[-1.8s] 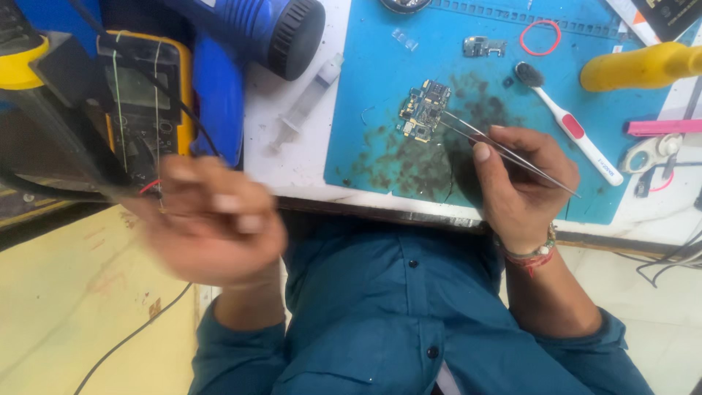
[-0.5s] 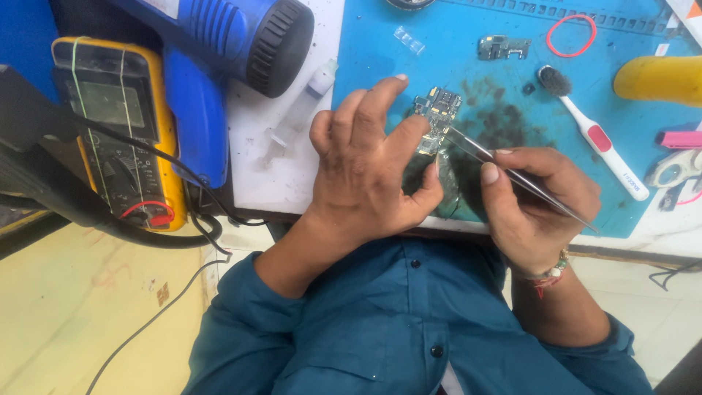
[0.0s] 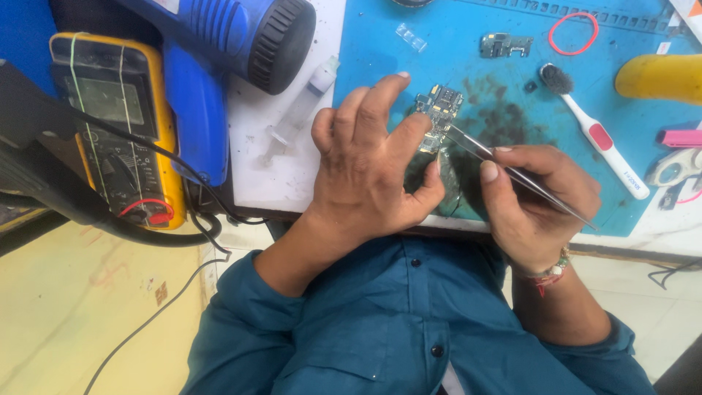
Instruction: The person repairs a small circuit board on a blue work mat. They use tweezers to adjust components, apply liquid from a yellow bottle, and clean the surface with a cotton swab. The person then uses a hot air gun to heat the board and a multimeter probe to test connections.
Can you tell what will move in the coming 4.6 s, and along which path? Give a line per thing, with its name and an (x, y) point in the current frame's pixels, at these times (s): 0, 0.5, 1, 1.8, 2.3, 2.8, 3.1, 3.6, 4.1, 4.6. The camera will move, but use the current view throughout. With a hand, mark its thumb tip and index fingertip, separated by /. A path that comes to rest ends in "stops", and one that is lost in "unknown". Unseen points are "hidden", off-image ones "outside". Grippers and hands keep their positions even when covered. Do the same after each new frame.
metal tweezers: (521, 177) (520, 178) (520, 176) (533, 176) (593, 96) (608, 78) stops
small circuit board: (438, 116) (437, 117) (437, 116) (432, 116) (433, 125) stops
pink craft knife: (681, 137) (681, 137) (681, 137) (681, 137) (681, 137) outside (680, 209) (569, 168) (534, 182) (524, 183)
left hand: (433, 166)/(422, 123) (433, 166)/(422, 123) (434, 166)/(420, 120) (431, 161)/(418, 113) (435, 162)/(426, 109) (429, 170)/(413, 104) (430, 166)/(412, 117) (432, 166)/(414, 127) stops
right hand: (496, 162)/(503, 158) (494, 161)/(503, 158) (494, 161)/(503, 157) (506, 155)/(515, 149) (543, 149)/(586, 124) outside (645, 194)/(655, 185) (527, 128)/(548, 130) (483, 141)/(491, 127) (466, 144)/(471, 127)

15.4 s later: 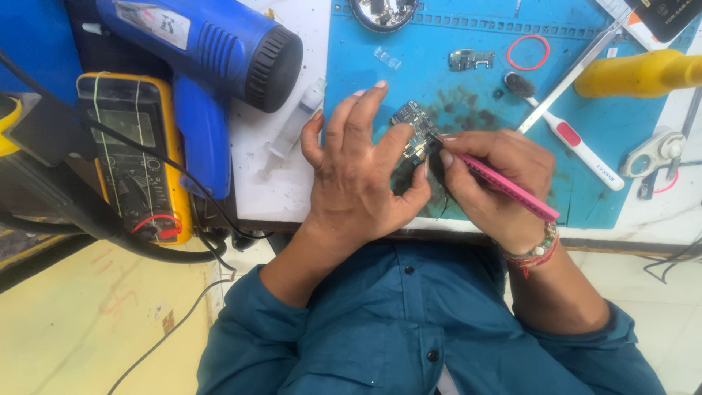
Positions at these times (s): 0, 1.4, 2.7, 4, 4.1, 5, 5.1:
pink craft knife: (500, 181) (504, 181) (616, 225) (701, 73) stops
yellow squeeze bottle: (638, 74) (638, 74) (638, 74) (515, 158) (548, 139) (515, 84) (515, 80)
left hand: (424, 168)/(405, 132) (424, 167)/(406, 130) (421, 167)/(404, 134) (425, 180)/(403, 117) (424, 182)/(405, 115) (424, 177)/(410, 112) (422, 176)/(408, 108)
right hand: (450, 153)/(452, 142) (454, 153)/(456, 142) (559, 200)/(521, 192) (493, 177)/(500, 137) (518, 153)/(531, 114) (485, 118)/(525, 52) (485, 117)/(525, 57)

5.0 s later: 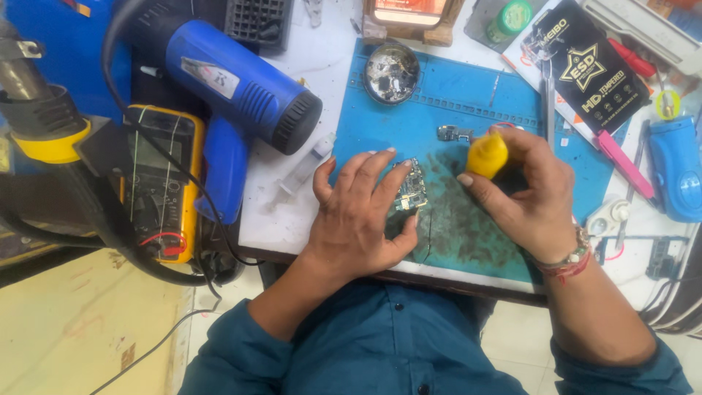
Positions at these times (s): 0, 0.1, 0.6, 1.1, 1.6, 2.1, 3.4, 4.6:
yellow squeeze bottle: (488, 154) (488, 151) (512, 138) (505, 179) (494, 203) (498, 202) (490, 207) (493, 206)
right hand: (465, 178)/(495, 132) (465, 176)/(496, 135) (518, 166)/(536, 134) (504, 189)/(526, 153) (486, 214)/(514, 177) (490, 215)/(521, 177) (479, 213)/(508, 184) (480, 213)/(510, 185)

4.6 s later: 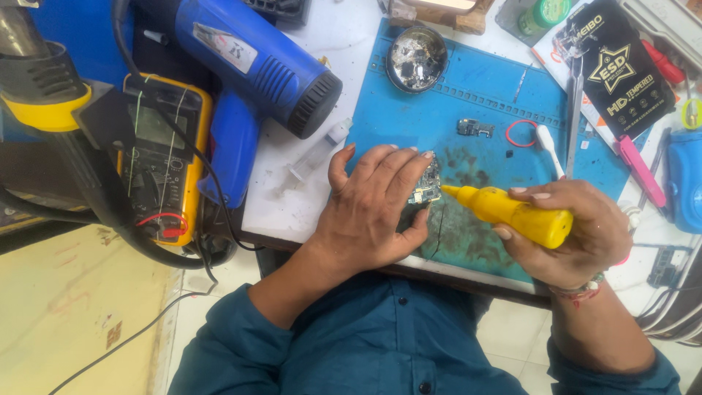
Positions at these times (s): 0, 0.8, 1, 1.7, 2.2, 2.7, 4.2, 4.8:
small circuit board: (426, 180) (426, 180) (425, 180) (425, 185) (430, 199) (430, 199) (415, 185) (416, 187)
yellow squeeze bottle: (516, 213) (513, 216) (519, 213) (536, 212) (456, 206) (521, 72) (495, 73) (495, 73)
white and red toothbrush: (565, 182) (565, 182) (565, 182) (565, 182) (565, 182) (565, 182) (497, 200) (507, 184)
left hand: (424, 215)/(424, 155) (423, 214)/(425, 154) (422, 215)/(424, 155) (423, 218)/(426, 162) (487, 236)/(481, 185) (536, 104)/(551, 28) (415, 216)/(411, 165) (416, 218)/(412, 165)
right hand: (501, 219)/(536, 193) (503, 218)/(537, 193) (505, 217)/(542, 193) (528, 218)/(571, 194) (486, 241)/(507, 225) outside (451, 213)/(433, 197) (458, 207)/(440, 196)

